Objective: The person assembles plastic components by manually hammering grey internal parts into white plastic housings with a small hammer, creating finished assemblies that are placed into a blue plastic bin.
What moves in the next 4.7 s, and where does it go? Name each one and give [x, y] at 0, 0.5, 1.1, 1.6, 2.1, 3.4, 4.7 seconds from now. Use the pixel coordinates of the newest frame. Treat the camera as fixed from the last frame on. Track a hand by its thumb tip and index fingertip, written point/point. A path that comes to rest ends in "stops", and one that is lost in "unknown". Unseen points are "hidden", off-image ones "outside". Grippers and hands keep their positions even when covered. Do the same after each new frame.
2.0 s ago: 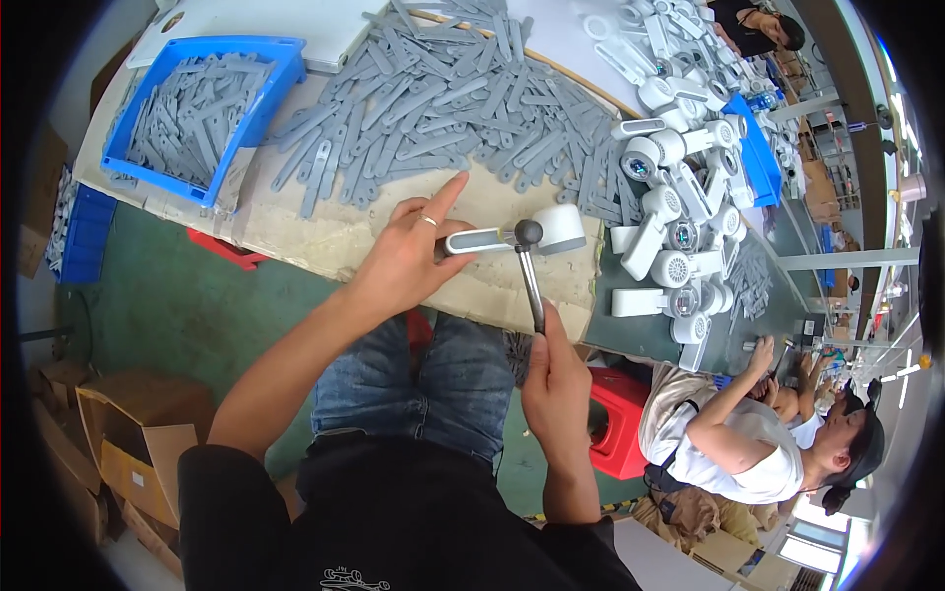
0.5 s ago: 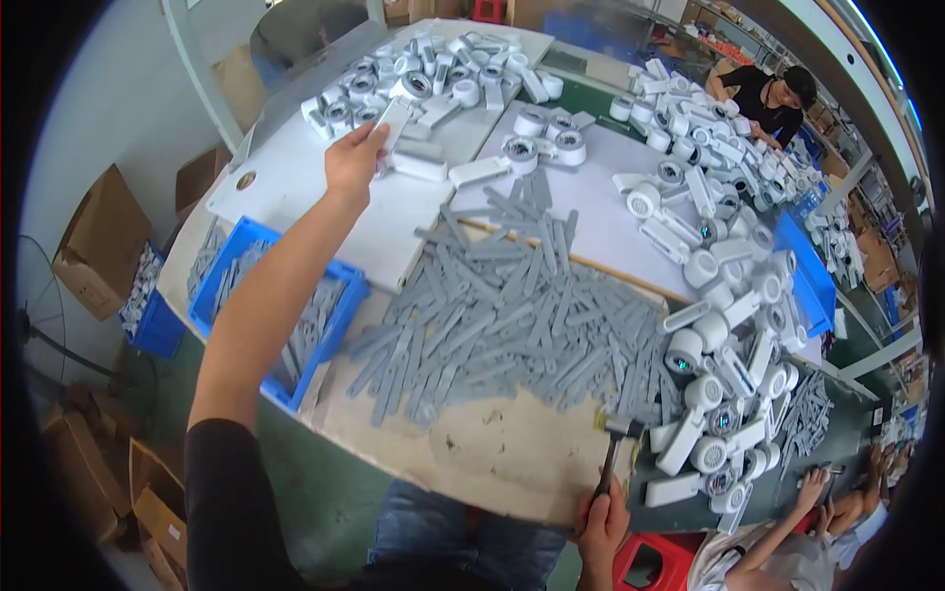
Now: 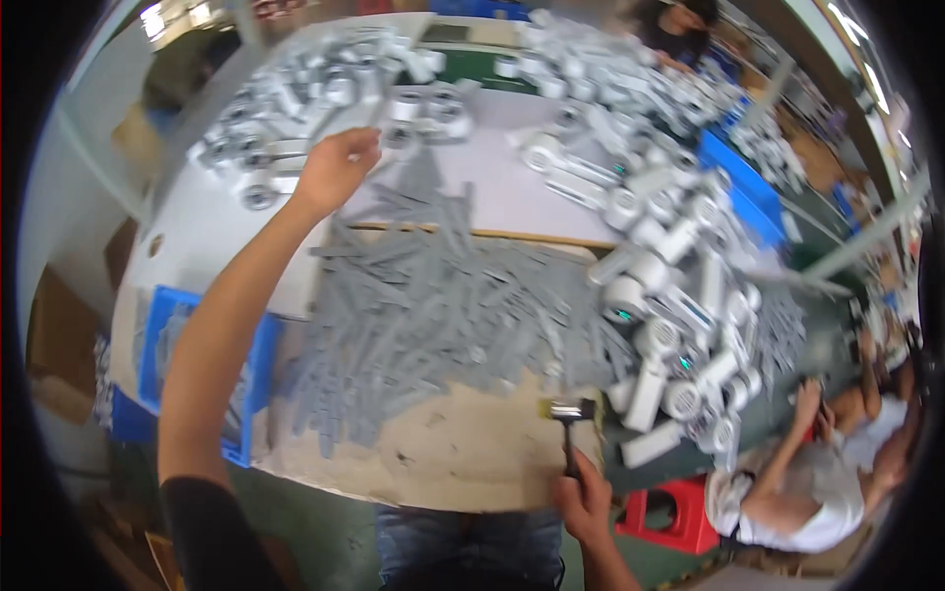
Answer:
small mallet hammer: [569, 437] [549, 447] [589, 411] [572, 420] [554, 423] [602, 490] [577, 408]
white handheld fan: [623, 256] [621, 245] [515, 404] [499, 461] [492, 457] [487, 466] [505, 468]
grey plastic cover strip: hidden hidden hidden hidden hidden [520, 504] [523, 461]
left hand: [379, 159]/[379, 137] [603, 266]/[605, 239] [516, 431]/[509, 365] [484, 486]/[497, 456] [481, 472]/[491, 432] [518, 515]/[518, 489] [490, 471]/[502, 460]
right hand: [562, 478]/[569, 447] [535, 480]/[551, 450] [534, 467]/[560, 421] [553, 470]/[556, 449] [546, 472]/[555, 438] [548, 518]/[552, 506] [541, 461]/[533, 448]

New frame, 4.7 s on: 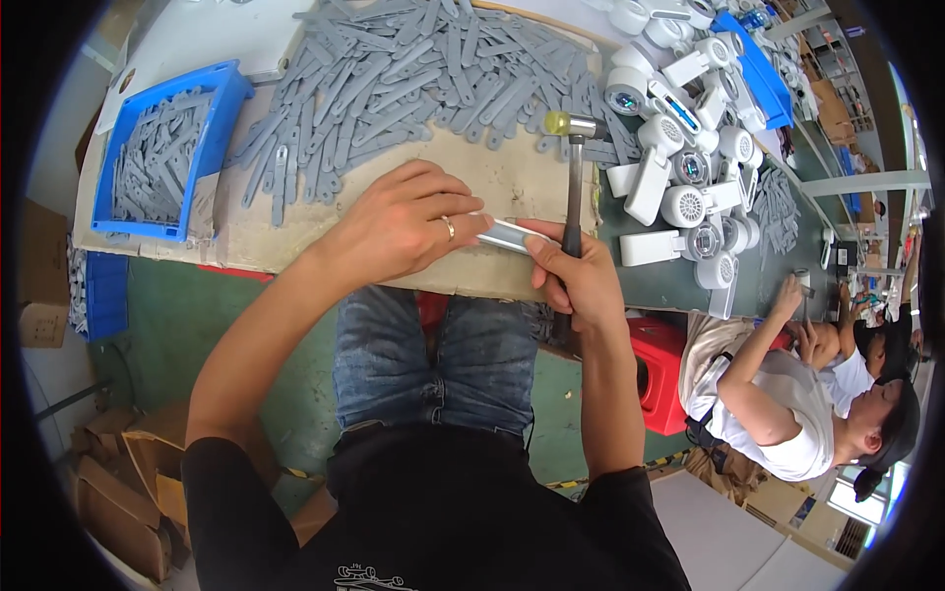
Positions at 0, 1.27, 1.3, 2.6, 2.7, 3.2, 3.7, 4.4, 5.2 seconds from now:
small mallet hammer: [574, 180] [572, 285] [576, 289] [595, 226] [547, 223] [548, 225] [537, 239] [561, 214] [553, 226]
white handheld fan: [487, 230] [498, 230] [501, 233] [502, 190] [494, 191] [499, 192] [491, 201] [491, 197] outside
grey plastic cover strip: [508, 235] [511, 232] [513, 234] [483, 198] [477, 198] [483, 199] [461, 214] [471, 207] hidden
left hand: [468, 240]/[484, 223] [482, 241]/[512, 232] [484, 241]/[513, 231] [442, 235]/[462, 203] [442, 238]/[460, 207] [443, 237]/[464, 207] [450, 237]/[428, 165] [442, 239]/[448, 201] outside
right hand: [530, 239]/[518, 230] [583, 346]/[594, 304] [587, 349]/[598, 307] [577, 305]/[592, 254] [574, 308]/[584, 258] [573, 304]/[586, 254] [552, 314]/[553, 264] [562, 290]/[572, 242] [560, 269]/[554, 238]

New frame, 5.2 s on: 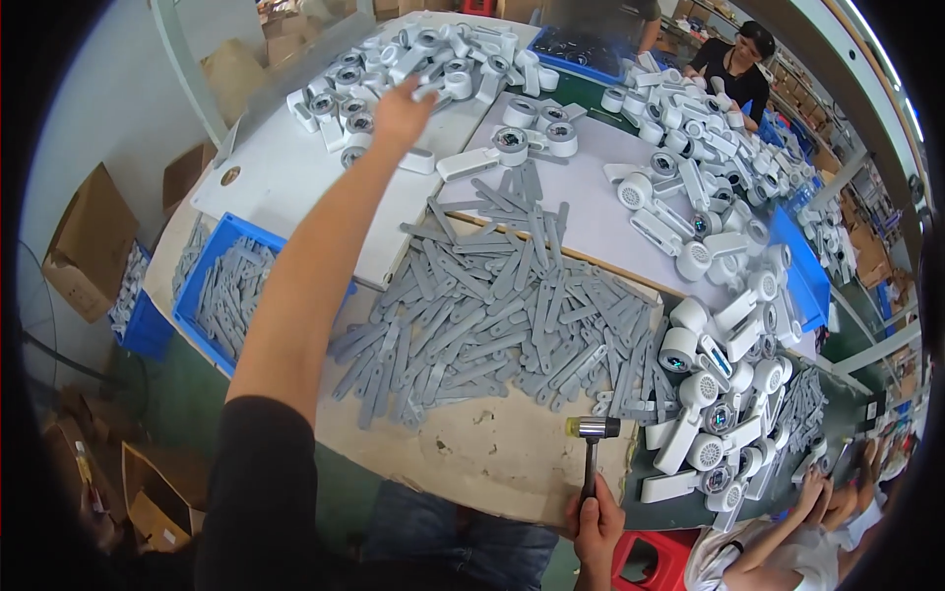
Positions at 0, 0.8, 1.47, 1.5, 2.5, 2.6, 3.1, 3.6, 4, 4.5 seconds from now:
small mallet hammer: [591, 460] [594, 480] hidden hidden [560, 484] [554, 486] [570, 455] [674, 451] [663, 451] [674, 453]
white handheld fan: [704, 340] [701, 333] [549, 467] [537, 470] [510, 439] [509, 439] [510, 444] [535, 460] [519, 456] [519, 456]
left hand: [436, 98]/[417, 84] [668, 354]/[690, 322] [525, 442]/[526, 420] [511, 434]/[513, 421] [538, 476]/[548, 463] [537, 473]/[548, 463] [549, 479]/[552, 466] [559, 477]/[565, 460] [600, 402]/[609, 394] [577, 385]/[599, 373]
right hand: [588, 496]/[590, 468] [568, 492]/[569, 479] [606, 488]/[623, 456] [592, 484]/[605, 453] [564, 507]/[575, 479] [559, 509]/[573, 477] [573, 499]/[581, 469] [624, 485]/[624, 464] [621, 477]/[623, 464] [631, 472]/[632, 453]

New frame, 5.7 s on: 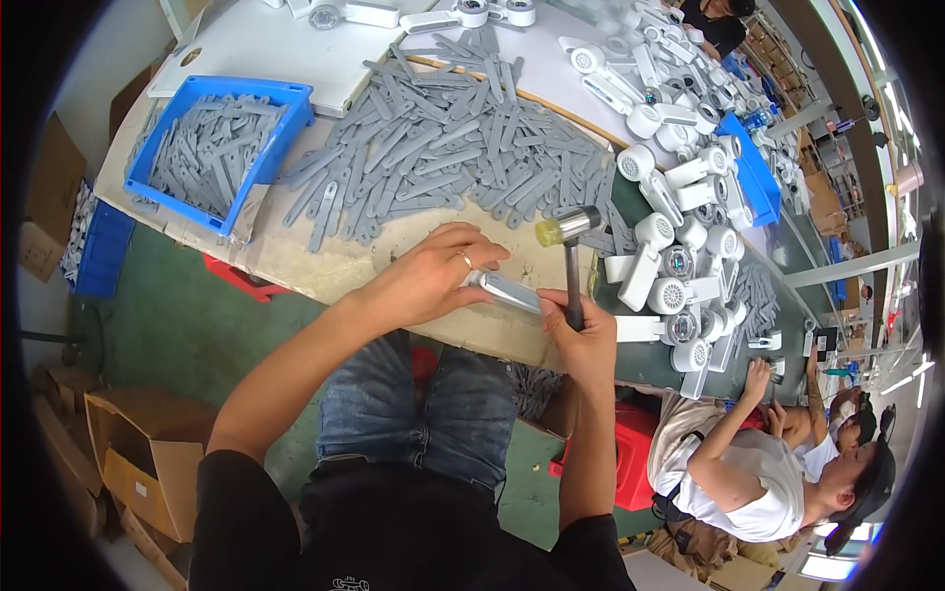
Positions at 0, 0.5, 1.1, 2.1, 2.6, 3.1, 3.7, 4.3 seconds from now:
small mallet hammer: [571, 266] [563, 259] [593, 318] [583, 345] [600, 338] [567, 317] [552, 302] [553, 302]
white handheld fan: [484, 282] [500, 288] [503, 285] [507, 285] [503, 288] [519, 269] stops
grey plastic cover strip: [512, 293] [519, 294] [526, 293] [528, 292] [510, 323] [496, 268] stops
left hand: [484, 297]/[501, 261] [487, 302]/[500, 288] [487, 291]/[524, 292] [497, 296]/[522, 291] [497, 303]/[517, 298] [453, 291]/[474, 273] stops
right hand: [542, 305]/[541, 296] [537, 302]/[535, 292] [587, 374]/[592, 348] [581, 395]/[594, 367] [594, 392]/[606, 364] [569, 389]/[585, 350] [560, 380]/[577, 337] [562, 377]/[576, 334]

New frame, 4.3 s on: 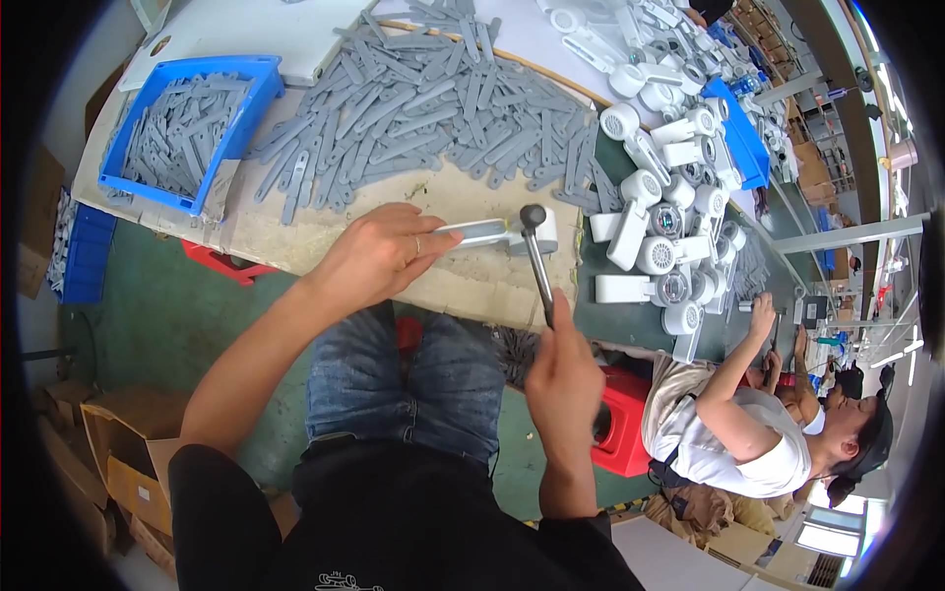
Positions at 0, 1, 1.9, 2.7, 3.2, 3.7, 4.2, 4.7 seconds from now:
small mallet hammer: [539, 264] [518, 275] [609, 252] [576, 262] [588, 272] [557, 271] [542, 280] [616, 230]
white handheld fan: [501, 230] [487, 235] [501, 259] [509, 239] [509, 243] [508, 245] [507, 250] [497, 275]
grey plastic cover strip: [475, 230] [450, 239] [471, 267] [481, 239] [479, 244] [481, 244] [480, 249] [472, 254]
left hand: [433, 259]/[458, 241] [440, 256]/[436, 178] [435, 269]/[461, 220] [441, 261]/[466, 242] [438, 265]/[465, 244] [439, 265]/[465, 244] [435, 266]/[460, 249] [429, 286]/[455, 268]
right hand: [551, 343]/[564, 297] [532, 348]/[542, 299] [582, 318]/[601, 280] [572, 337]/[591, 294] [585, 349]/[602, 301] [578, 342]/[585, 295] [565, 346]/[574, 302] [594, 284]/[604, 254]

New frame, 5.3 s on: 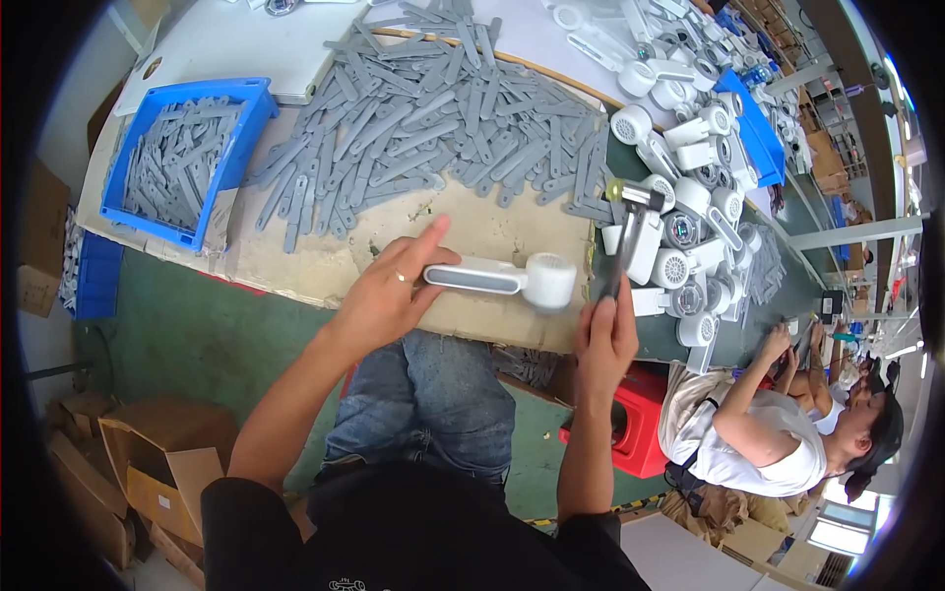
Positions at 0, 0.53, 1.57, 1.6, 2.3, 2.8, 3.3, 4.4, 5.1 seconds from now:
small mallet hammer: [626, 242] [522, 293] [562, 299] [546, 296] [631, 241] [611, 229] [606, 223] [639, 239] [570, 291]
white handheld fan: [508, 279] [505, 264] [512, 258] [512, 261] [503, 290] [503, 274] [517, 261] [482, 249] [502, 251]
grey plastic cover strip: [472, 279] [473, 266] [486, 260] [485, 263] [477, 267] [470, 270] [498, 239] [509, 250] [519, 249]
left hand: [440, 287]/[454, 229] [456, 284]/[436, 186] [459, 281]/[442, 183] [459, 281]/[442, 184] [447, 297]/[474, 279] [436, 277]/[457, 254] [478, 218]/[505, 218] [457, 265]/[496, 228] [490, 263]/[510, 247]
right hand: [604, 305]/[610, 274] [538, 362]/[545, 317] [557, 371]/[566, 327] [556, 368]/[565, 325] [608, 300]/[621, 266] [600, 284]/[603, 254] [601, 278]/[603, 247] [613, 280]/[623, 251] [583, 364]/[598, 324]

